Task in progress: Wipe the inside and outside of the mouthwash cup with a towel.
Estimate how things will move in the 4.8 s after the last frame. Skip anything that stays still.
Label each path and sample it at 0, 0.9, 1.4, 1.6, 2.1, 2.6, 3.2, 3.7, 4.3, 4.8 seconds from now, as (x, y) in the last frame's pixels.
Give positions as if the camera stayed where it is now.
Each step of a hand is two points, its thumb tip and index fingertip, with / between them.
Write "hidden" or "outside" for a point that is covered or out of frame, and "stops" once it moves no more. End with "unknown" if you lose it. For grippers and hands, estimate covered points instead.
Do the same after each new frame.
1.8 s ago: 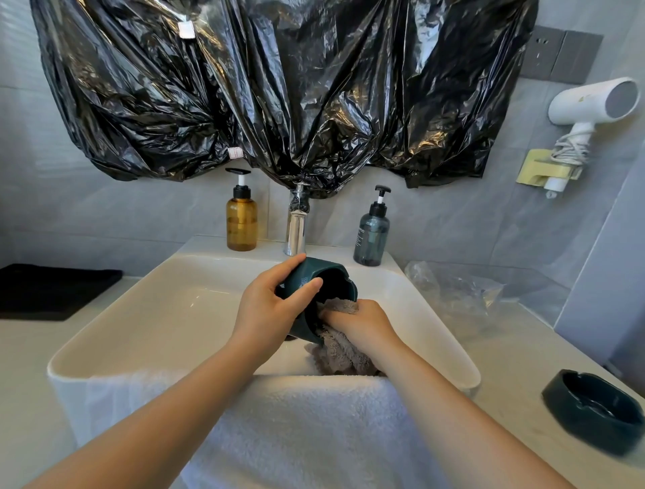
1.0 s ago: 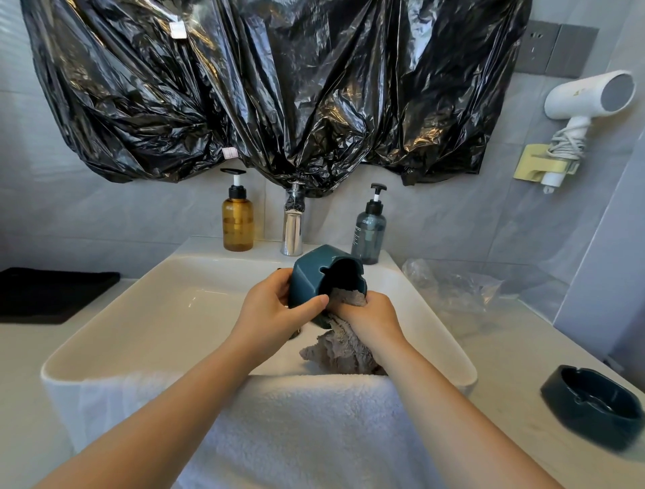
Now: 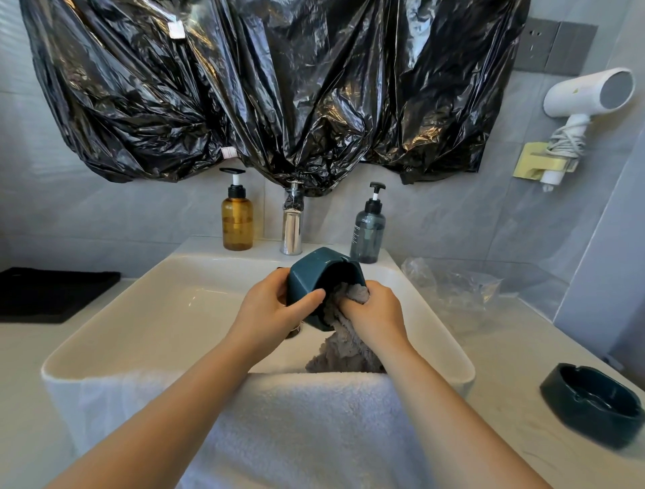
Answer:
dark teal faceted cup: (324, 283) (325, 279) (325, 285) (326, 280) (327, 284) (317, 303) (321, 293) (325, 284) (327, 284) (327, 288)
left hand: (323, 293)/(310, 277) (324, 296)/(309, 276) (326, 304)/(307, 280) (324, 299)/(311, 275) (331, 305)/(314, 279) (321, 289)/(308, 280) (321, 286)/(308, 284) (326, 301)/(314, 286) (325, 299)/(313, 279) (328, 306)/(311, 286)
right hand: (341, 293)/(349, 299) (334, 298)/(342, 307) (340, 299)/(344, 305) (325, 302)/(335, 299) (338, 301)/(343, 306) (340, 306)/(341, 307) (343, 300)/(346, 298) (338, 296)/(345, 293) (331, 304)/(339, 310) (346, 302)/(353, 313)

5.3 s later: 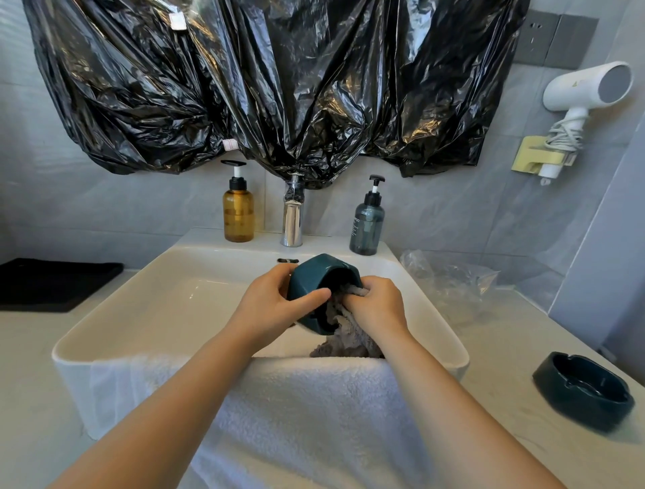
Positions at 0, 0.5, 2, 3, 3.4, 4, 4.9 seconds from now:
dark teal faceted cup: (322, 288) (321, 288) (322, 290) (315, 293) (306, 296) (303, 299) (298, 295)
small gray-brown towel: (346, 330) (346, 330) (346, 329) (346, 323) (353, 306) (339, 309) (312, 290)
left hand: (328, 292)/(311, 274) (322, 298)/(318, 276) (324, 282)/(312, 267) (314, 279)/(311, 278) (300, 267)/(297, 281) (295, 264)/(293, 281) (289, 259)/(288, 278)
right hand: (347, 294)/(351, 303) (351, 293)/(358, 301) (347, 293)/(354, 305) (341, 276)/(356, 274) (359, 261)/(368, 263) (336, 277)/(349, 258) (319, 288)/(311, 278)

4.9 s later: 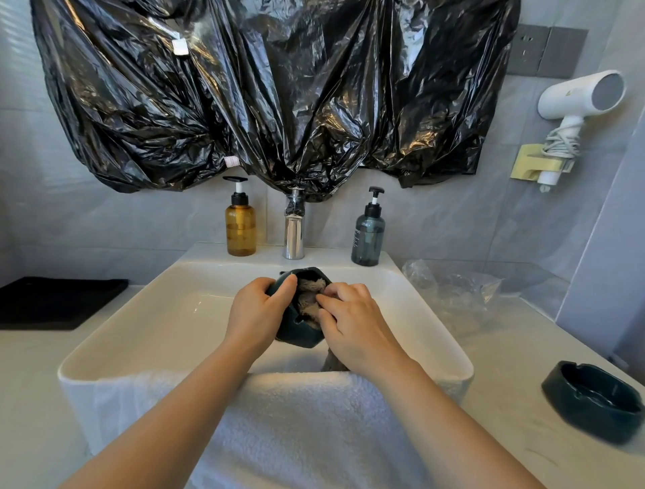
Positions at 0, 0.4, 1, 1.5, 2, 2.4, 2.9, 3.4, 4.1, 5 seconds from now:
dark teal faceted cup: (300, 309) (302, 303) (306, 307) (308, 304) (304, 303) (301, 300) (302, 302) (305, 303) (299, 293) (313, 321)
small gray-brown towel: (313, 303) (312, 301) (313, 309) (321, 318) (315, 312) (312, 306) (312, 305) (322, 319) (353, 350) (353, 350)
left hand: (291, 273)/(290, 291) (292, 271)/(293, 295) (305, 276)/(297, 300) (296, 276)/(299, 298) (293, 274)/(297, 288) (291, 269)/(290, 299) (293, 274)/(294, 293) (291, 272)/(295, 288) (270, 263)/(281, 285) (315, 303)/(315, 314)
right hand: (321, 302)/(313, 291) (294, 324)/(310, 281) (293, 330)/(302, 281) (301, 327)/(285, 303) (292, 328)/(305, 302) (294, 325)/(298, 295) (288, 329)/(307, 304) (295, 336)/(296, 309) (354, 279)/(357, 283) (353, 280)/(346, 289)

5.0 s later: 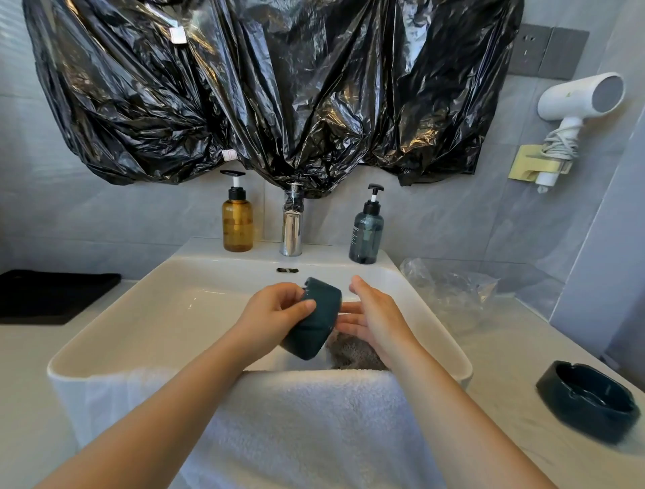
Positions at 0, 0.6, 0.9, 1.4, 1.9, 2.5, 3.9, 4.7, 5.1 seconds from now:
dark teal faceted cup: (311, 319) (281, 319) (287, 319) (292, 315) (289, 327) (299, 323) (296, 324) (305, 316) (309, 320)
small gray-brown towel: (353, 353) (354, 341) (353, 339) (327, 321) (320, 324) (331, 334) (327, 331) (337, 335) (338, 337)
left hand: (314, 300)/(314, 311) (286, 289)/(287, 294) (290, 293)/(293, 296) (295, 297)/(303, 300) (296, 302)/(306, 305) (299, 300)/(310, 301) (295, 299)/(309, 307) (292, 304)/(309, 306) (297, 306)/(315, 306)
right hand: (352, 277)/(344, 286) (346, 332)/(372, 339) (359, 314)/(360, 326) (319, 281)/(312, 279) (315, 288)/(309, 277) (324, 289)/(319, 271) (314, 287)/(313, 266) (339, 286)/(336, 273) (339, 283)/(329, 277)

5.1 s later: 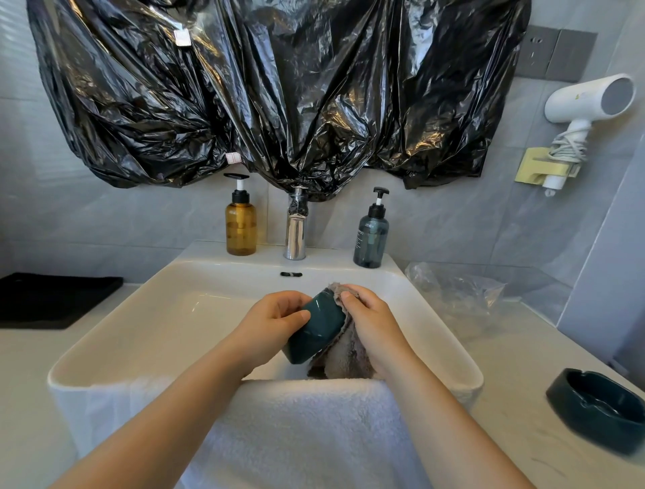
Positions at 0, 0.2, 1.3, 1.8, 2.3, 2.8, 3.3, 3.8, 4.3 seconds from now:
left hand: (303, 313)/(321, 312) (316, 307)/(322, 321) (308, 306)/(317, 312) (308, 313)/(319, 310) (310, 319)/(324, 320) (306, 303)/(317, 315) (313, 306)/(318, 316) (304, 307)/(313, 316) (308, 311)/(317, 321)
right hand: (345, 289)/(335, 282) (335, 294)/(325, 286) (334, 292)/(324, 277) (333, 287)/(329, 268) (347, 288)/(335, 281) (337, 294)/(324, 283) (347, 291)/(334, 283) (344, 291)/(336, 279) (336, 294)/(324, 280)

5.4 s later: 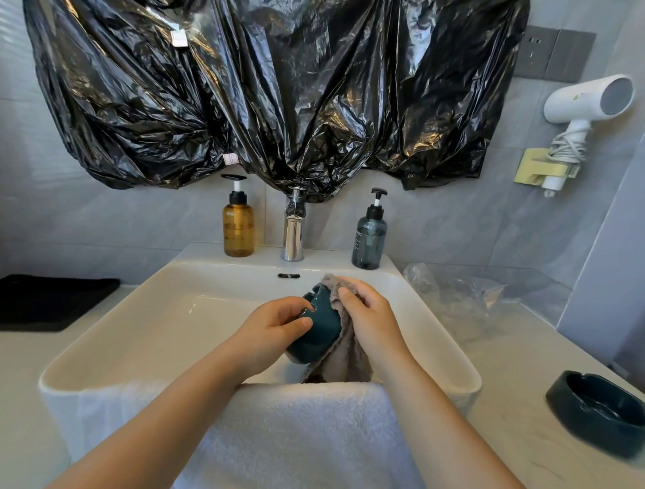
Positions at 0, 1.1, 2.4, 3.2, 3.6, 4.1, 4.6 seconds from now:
left hand: (308, 319)/(318, 324) (315, 320)/(329, 321) (308, 321)/(323, 324) (312, 317)/(322, 322) (312, 315)/(321, 320) (307, 318)/(319, 324) (306, 304)/(319, 315)

